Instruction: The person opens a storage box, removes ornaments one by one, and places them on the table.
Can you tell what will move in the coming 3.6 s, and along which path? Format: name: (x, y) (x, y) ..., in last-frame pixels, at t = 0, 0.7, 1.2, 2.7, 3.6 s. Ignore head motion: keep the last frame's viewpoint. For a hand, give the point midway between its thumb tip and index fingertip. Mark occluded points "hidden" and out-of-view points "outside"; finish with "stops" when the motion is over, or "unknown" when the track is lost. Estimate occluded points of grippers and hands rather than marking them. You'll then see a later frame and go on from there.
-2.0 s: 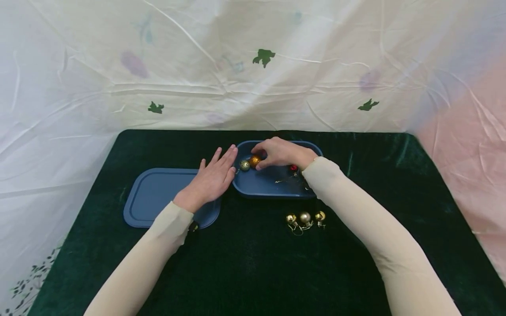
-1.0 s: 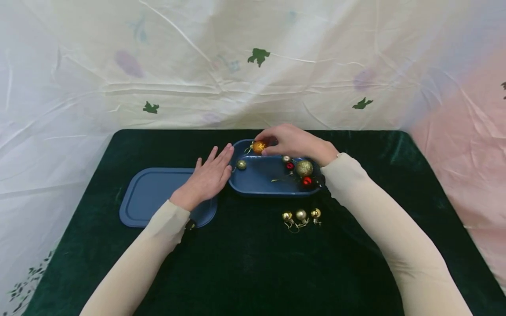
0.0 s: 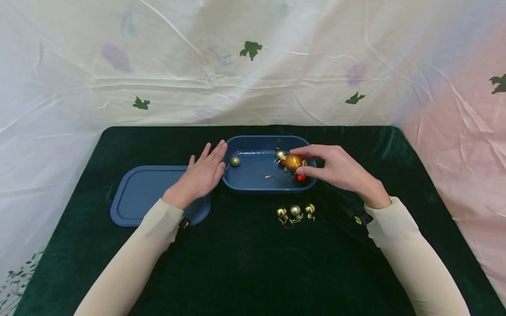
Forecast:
orange glitter ball ornament: (293, 162) (323, 182) (330, 200) (324, 208) (324, 208)
right hand: (296, 162) (326, 181) (332, 200) (325, 190) (269, 157)

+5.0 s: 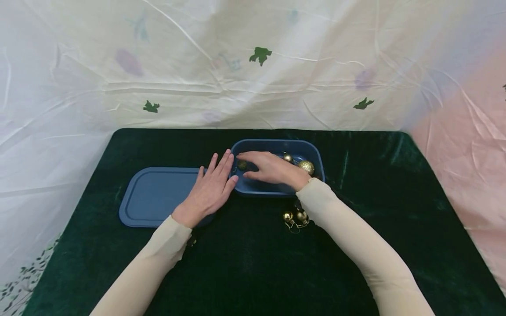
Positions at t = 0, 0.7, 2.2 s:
small gold glitter ball ornament: (242, 164) (241, 165) (266, 152)
right hand: (241, 165) (241, 169) (267, 152)

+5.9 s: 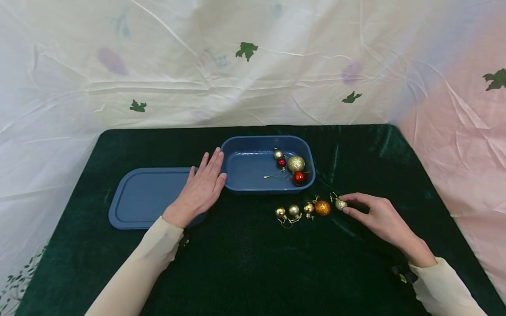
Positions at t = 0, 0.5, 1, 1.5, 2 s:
right hand: (343, 205) (342, 206) (340, 207) (342, 195) (316, 167)

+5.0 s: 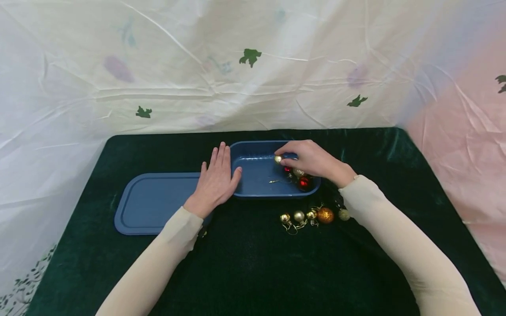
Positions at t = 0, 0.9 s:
small matte gold ball ornament: (278, 159) (299, 162)
right hand: (279, 160) (301, 162)

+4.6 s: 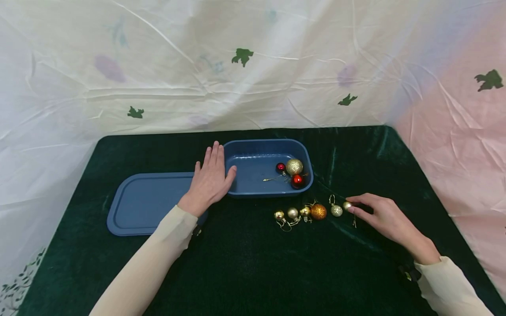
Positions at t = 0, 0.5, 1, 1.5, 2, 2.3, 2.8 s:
right hand: (349, 206) (350, 203) (351, 187) (335, 175) (315, 166) (306, 162) (299, 160)

